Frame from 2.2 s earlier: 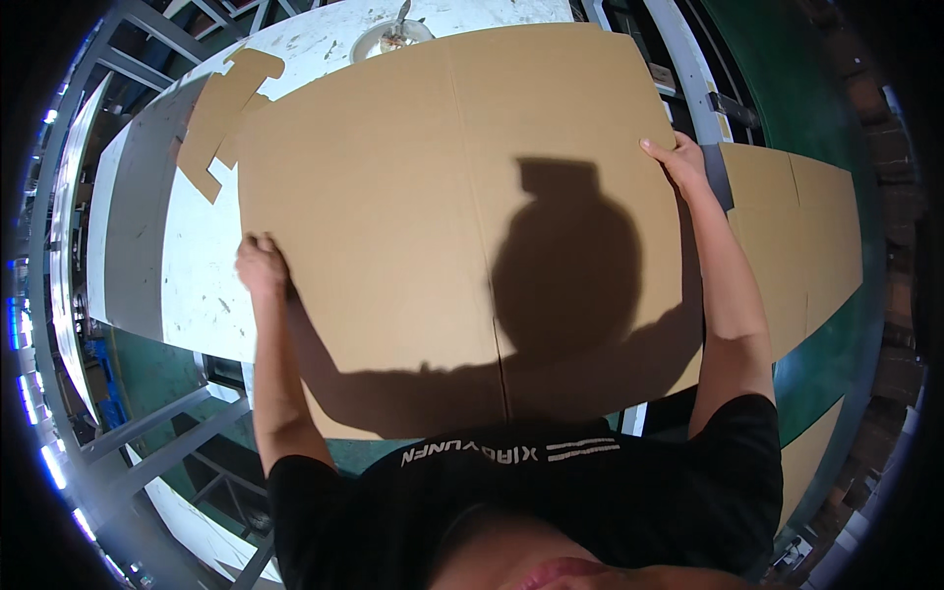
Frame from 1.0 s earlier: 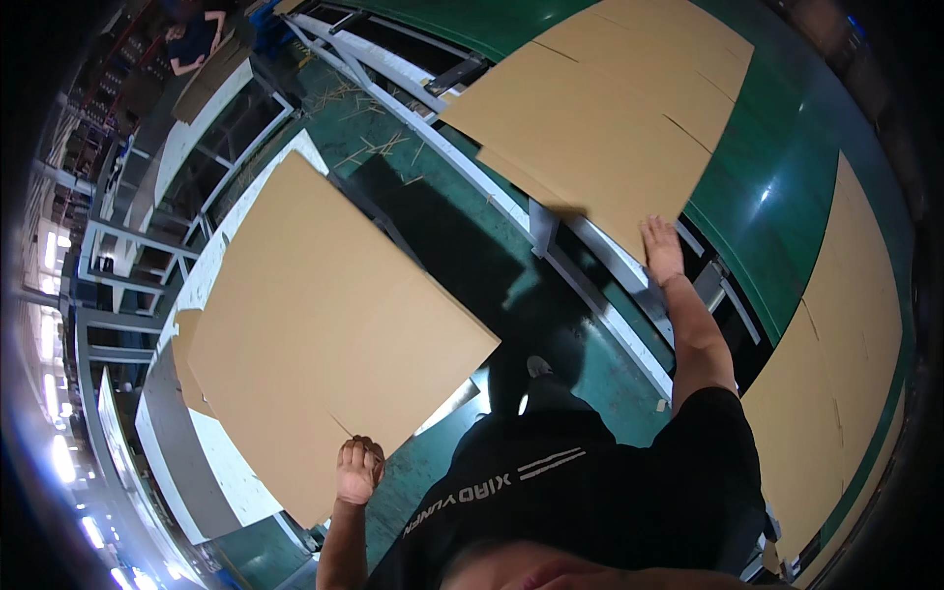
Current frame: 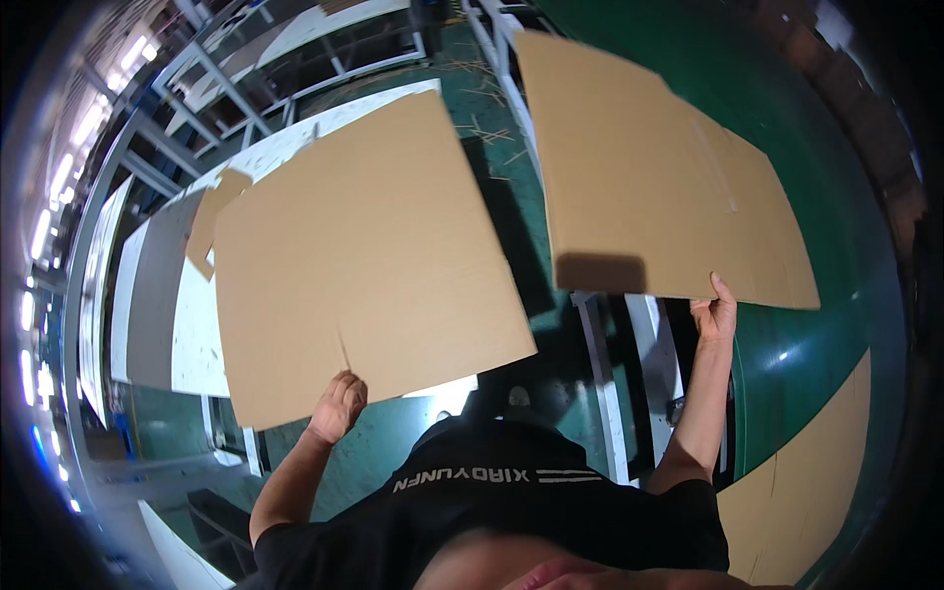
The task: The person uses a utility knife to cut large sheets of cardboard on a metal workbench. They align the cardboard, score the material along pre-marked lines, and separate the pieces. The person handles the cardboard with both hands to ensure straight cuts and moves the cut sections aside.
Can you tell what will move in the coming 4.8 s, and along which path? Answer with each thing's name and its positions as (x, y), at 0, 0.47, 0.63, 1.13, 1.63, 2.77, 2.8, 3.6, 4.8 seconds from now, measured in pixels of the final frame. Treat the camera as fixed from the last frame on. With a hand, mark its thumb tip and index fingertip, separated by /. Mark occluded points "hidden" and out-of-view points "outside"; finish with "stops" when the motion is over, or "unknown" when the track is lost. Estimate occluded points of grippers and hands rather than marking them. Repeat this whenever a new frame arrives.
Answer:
slotted brown cardboard box blank: (656, 184) (383, 236) (342, 299) (401, 267) (335, 290) (373, 278) (360, 272) (358, 278) (357, 256)
left hand: (361, 397)/(363, 385) (376, 398)/(378, 383) (375, 395)/(374, 380) (374, 430)/(373, 409) (365, 407)/(362, 387) (279, 308)/(272, 300) (264, 302)/(255, 299) (210, 294)/(225, 302) (361, 375)/(354, 354)
right hand: (710, 278)/(710, 266) (410, 392)/(408, 373) (318, 418)/(317, 408) (627, 303)/(662, 310) (467, 362)/(481, 318) (477, 183)/(485, 175) (478, 183)/(487, 174) (453, 178)/(470, 151) (481, 213)/(503, 192)

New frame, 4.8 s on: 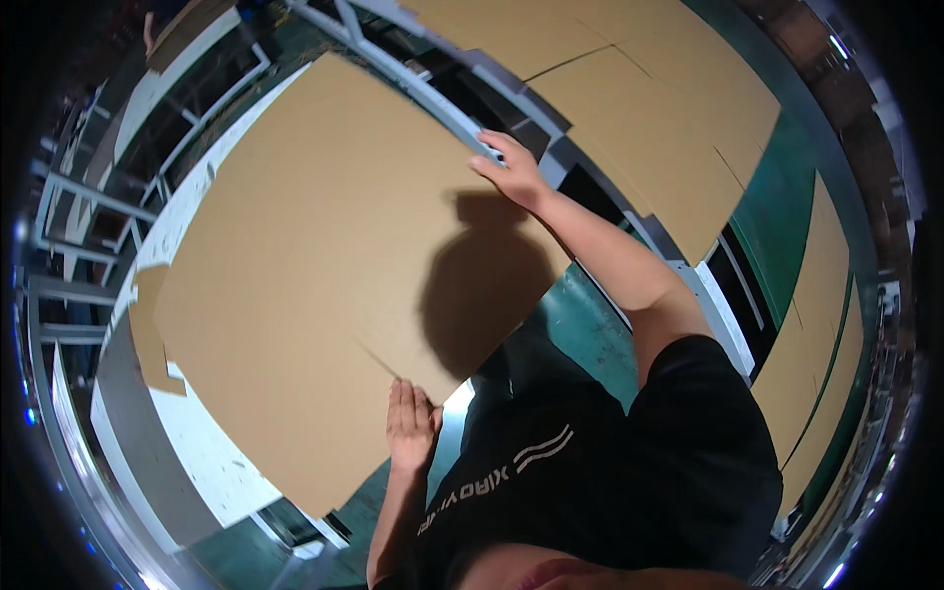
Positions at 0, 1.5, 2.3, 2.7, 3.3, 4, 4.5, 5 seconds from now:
slotted brown cardboard box blank: (347, 280) (330, 251) hidden hidden hidden hidden hidden hidden
slotted brown cardboard box blank: (627, 96) outside (357, 251) (394, 257) (445, 552) (328, 409) (341, 339) (304, 334)
slotted brown cardboard box blank: hidden (808, 238) (808, 238) (808, 238) (808, 238) (808, 238) (808, 238) (589, 26)
left hand: (438, 404)/(418, 388) (402, 415)/(397, 399) (420, 376)/(406, 362) (448, 398)/(436, 396) (448, 481)/(425, 470) (452, 448)/(435, 438) (452, 450)/(428, 436) (433, 474)/(416, 458)
right hand: (478, 166)/(488, 135) (585, 30)/(577, 29) (347, 472)/(348, 476) (554, 222)/(594, 183) (716, 188)/(726, 153) (481, 415)/(457, 411) (481, 413)/(456, 410) (577, 112)/(577, 85)

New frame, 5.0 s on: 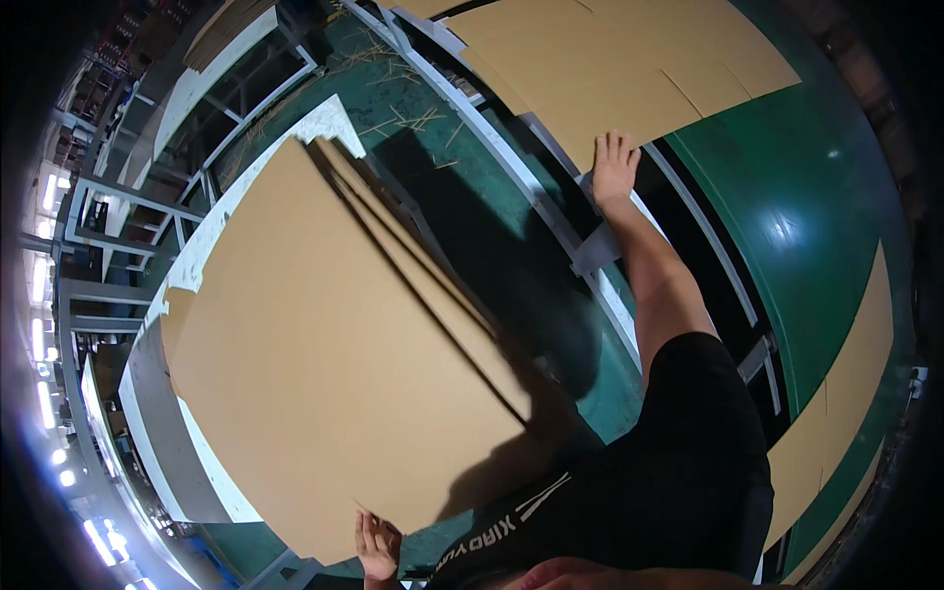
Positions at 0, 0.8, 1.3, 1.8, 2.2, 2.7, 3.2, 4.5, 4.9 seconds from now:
slotted brown cardboard box blank: (619, 66) (626, 136) (518, 209) outside (335, 454) (375, 345) (314, 479) (353, 374) (353, 374)
left hand: (392, 531)/(379, 518) (380, 512)/(372, 503) (400, 517)/(382, 504) (401, 499)/(388, 485) (405, 499)/(395, 486) (418, 544)/(415, 534) (420, 512)/(412, 506) (400, 519)/(384, 505) unknown
right hand: (602, 174)/(604, 141) (697, 202)/(702, 203) (670, 280)/(668, 238) (374, 574)/(362, 562) (456, 548)/(456, 549) (711, 269)/(710, 247) (451, 505)/(417, 501) (561, 383)/(580, 342) (750, 508)/(761, 512)

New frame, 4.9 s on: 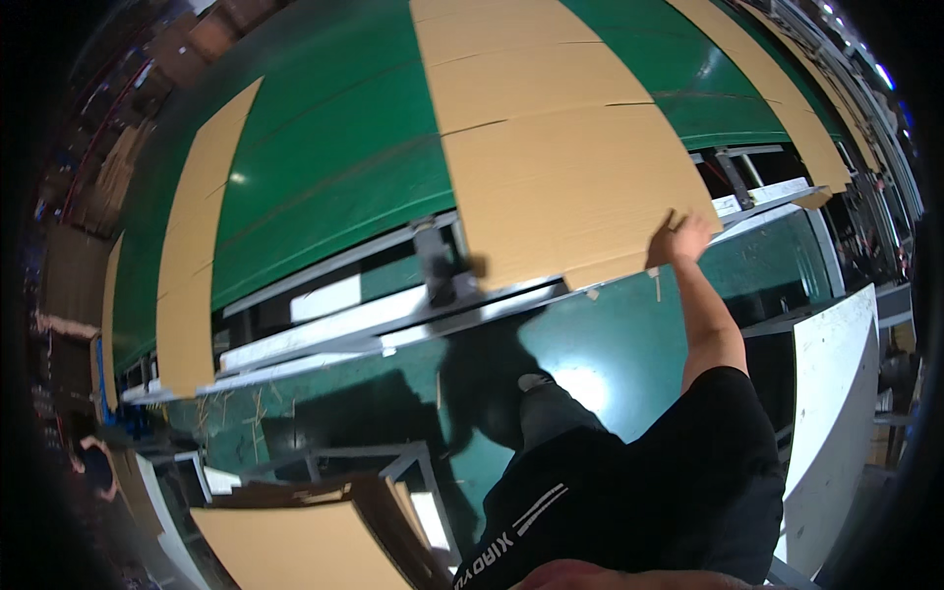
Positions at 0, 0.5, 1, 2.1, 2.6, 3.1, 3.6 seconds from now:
slotted brown cardboard box blank: (553, 147) (534, 138) (606, 121) hidden outside outside outside
right hand: (669, 230)/(682, 212) (684, 217)/(680, 201) (616, 124)/(615, 124) (360, 579)/(351, 571) outside (426, 484)/(421, 485) (264, 508)/(234, 484)

